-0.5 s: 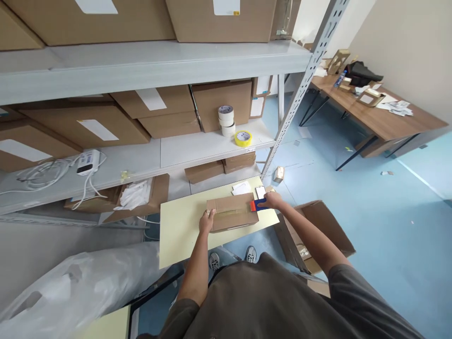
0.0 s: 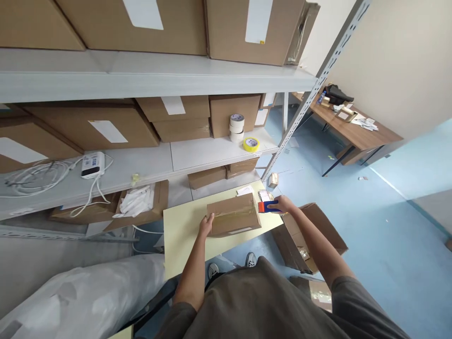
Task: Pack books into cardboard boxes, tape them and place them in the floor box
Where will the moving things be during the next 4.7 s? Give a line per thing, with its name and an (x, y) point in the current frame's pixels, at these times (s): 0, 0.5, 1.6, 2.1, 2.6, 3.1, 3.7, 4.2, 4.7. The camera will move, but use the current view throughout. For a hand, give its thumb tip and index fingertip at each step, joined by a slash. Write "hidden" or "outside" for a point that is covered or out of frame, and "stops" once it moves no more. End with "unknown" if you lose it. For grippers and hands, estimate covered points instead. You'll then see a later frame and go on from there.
small cardboard box: (233, 216) hidden (244, 210) (215, 214) (221, 217) (245, 213) (242, 213) (217, 217) (203, 222)
orange and blue tape dispenser: (269, 206) (205, 210) (279, 205) (221, 207) (216, 212) (276, 209) (279, 210) (219, 208) (194, 214)
right hand: (267, 206)/(275, 207) (203, 211)/(215, 207) (277, 205)/(285, 207) (219, 206)/(229, 208) (212, 214)/(220, 208) (272, 209)/(279, 209) (276, 211)/(285, 213) (217, 207)/(228, 209) (190, 214)/(201, 206)

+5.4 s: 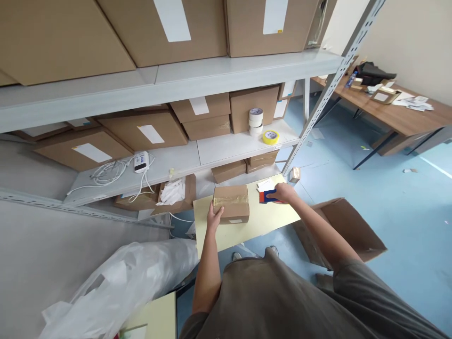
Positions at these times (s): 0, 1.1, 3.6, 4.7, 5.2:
orange and blue tape dispenser: (268, 196) (279, 207) stops
white shipping label: hidden hidden (263, 184) (266, 179) (273, 180)
folded stack of white labels: (266, 185) (266, 185) (266, 186) (275, 182) (277, 179)
left hand: (223, 207)/(214, 199) (223, 206)/(214, 200) (262, 187)/(260, 186) (270, 177)/(267, 179) (269, 173)/(269, 177)
right hand: (267, 196)/(275, 194) (264, 202)/(264, 197) (265, 195)/(262, 187) (287, 172)/(289, 176) (281, 174)/(281, 174)

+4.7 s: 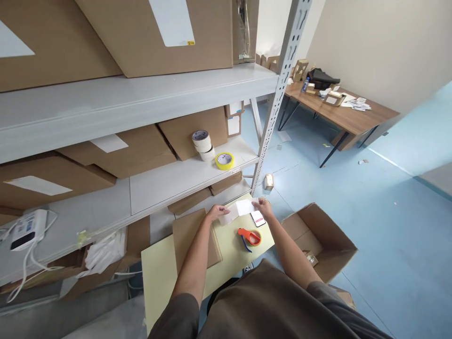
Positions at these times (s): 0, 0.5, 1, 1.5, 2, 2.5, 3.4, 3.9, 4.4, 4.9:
white shipping label: (228, 215) (234, 218) (179, 250) (164, 261) (176, 257) (205, 258) (170, 251) (112, 275) (46, 333) (144, 261)
label backing paper: hidden hidden hidden hidden hidden hidden (200, 249) (145, 258) (78, 278) hidden
folded stack of white labels: (244, 206) (245, 204) (232, 214) stops
left hand: (232, 213)/(230, 213) (229, 210)/(231, 212) (186, 259)/(187, 253) (171, 268)/(177, 259) (184, 265)/(186, 255) (196, 258)/(201, 252) (155, 259)/(166, 254) (97, 290)/(112, 283) outside/(65, 331) (154, 275)/(154, 271)
right hand: (251, 203)/(254, 204) (242, 211)/(242, 209) (186, 244)/(187, 236) (183, 272)/(186, 272) (194, 267)/(198, 267) (203, 261)/(204, 261) (213, 247)/(221, 248) (146, 257)/(155, 254) (88, 274)/(100, 267) (144, 271)/(153, 273)

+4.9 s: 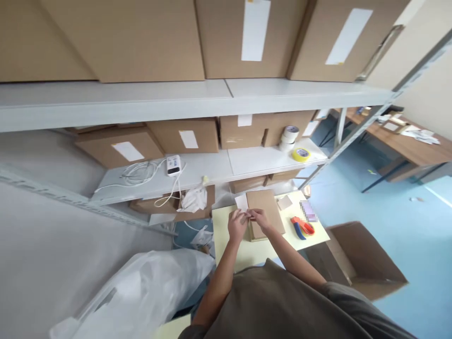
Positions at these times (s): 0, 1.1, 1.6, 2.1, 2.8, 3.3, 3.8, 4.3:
small cardboard box: (265, 213) (265, 213) (256, 215) (242, 214) (281, 206) (345, 227) (361, 232) (335, 242)
white shipping label: (242, 204) (265, 210) (257, 212) (230, 212) hidden hidden hidden hidden
left hand: (247, 217)/(246, 214) (267, 214)/(265, 206) (258, 214)/(257, 206) (241, 223)/(235, 215) (285, 215)/(281, 205) (370, 229)/(366, 223) (397, 227)/(389, 222) (386, 210)/(382, 202)
right hand: (248, 209)/(248, 215) (271, 221)/(266, 217) (271, 221)/(266, 217) (254, 225)/(256, 215) (311, 229)/(314, 219) (397, 257)/(398, 252) (422, 253)/(424, 250) (389, 250)/(388, 250)

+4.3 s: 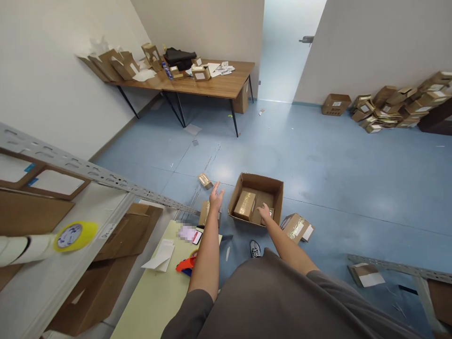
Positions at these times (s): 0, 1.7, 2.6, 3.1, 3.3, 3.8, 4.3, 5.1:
orange and blue tape dispenser: (187, 266) hidden (176, 268) outside outside outside (44, 301) (57, 291)
left hand: (224, 189)/(220, 181) (171, 307)/(166, 302) (150, 322)/(146, 313) outside outside outside outside outside

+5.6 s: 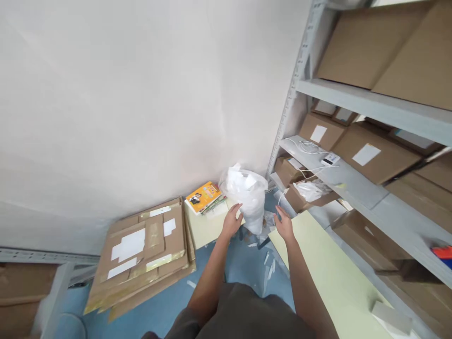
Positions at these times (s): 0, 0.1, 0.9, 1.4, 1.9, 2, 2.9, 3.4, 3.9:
orange book: (203, 197) (203, 197) (205, 197) (201, 198) (197, 204) (199, 203) (284, 219) (387, 285) (413, 262)
left hand: (242, 214)/(243, 204) (225, 209)/(226, 200) (197, 203)/(196, 196) (195, 205)/(189, 200) (189, 210)/(184, 211) (187, 211)/(186, 210) (265, 228)/(266, 211) (351, 278)/(347, 254) (407, 287)/(403, 268)
right hand: (274, 213)/(273, 207) (253, 206)/(253, 199) (206, 209)/(207, 202) (211, 208)/(205, 205) (208, 207)/(211, 202) (210, 207)/(213, 202) (302, 241)/(302, 224) outside/(420, 315) (391, 286)/(390, 270)

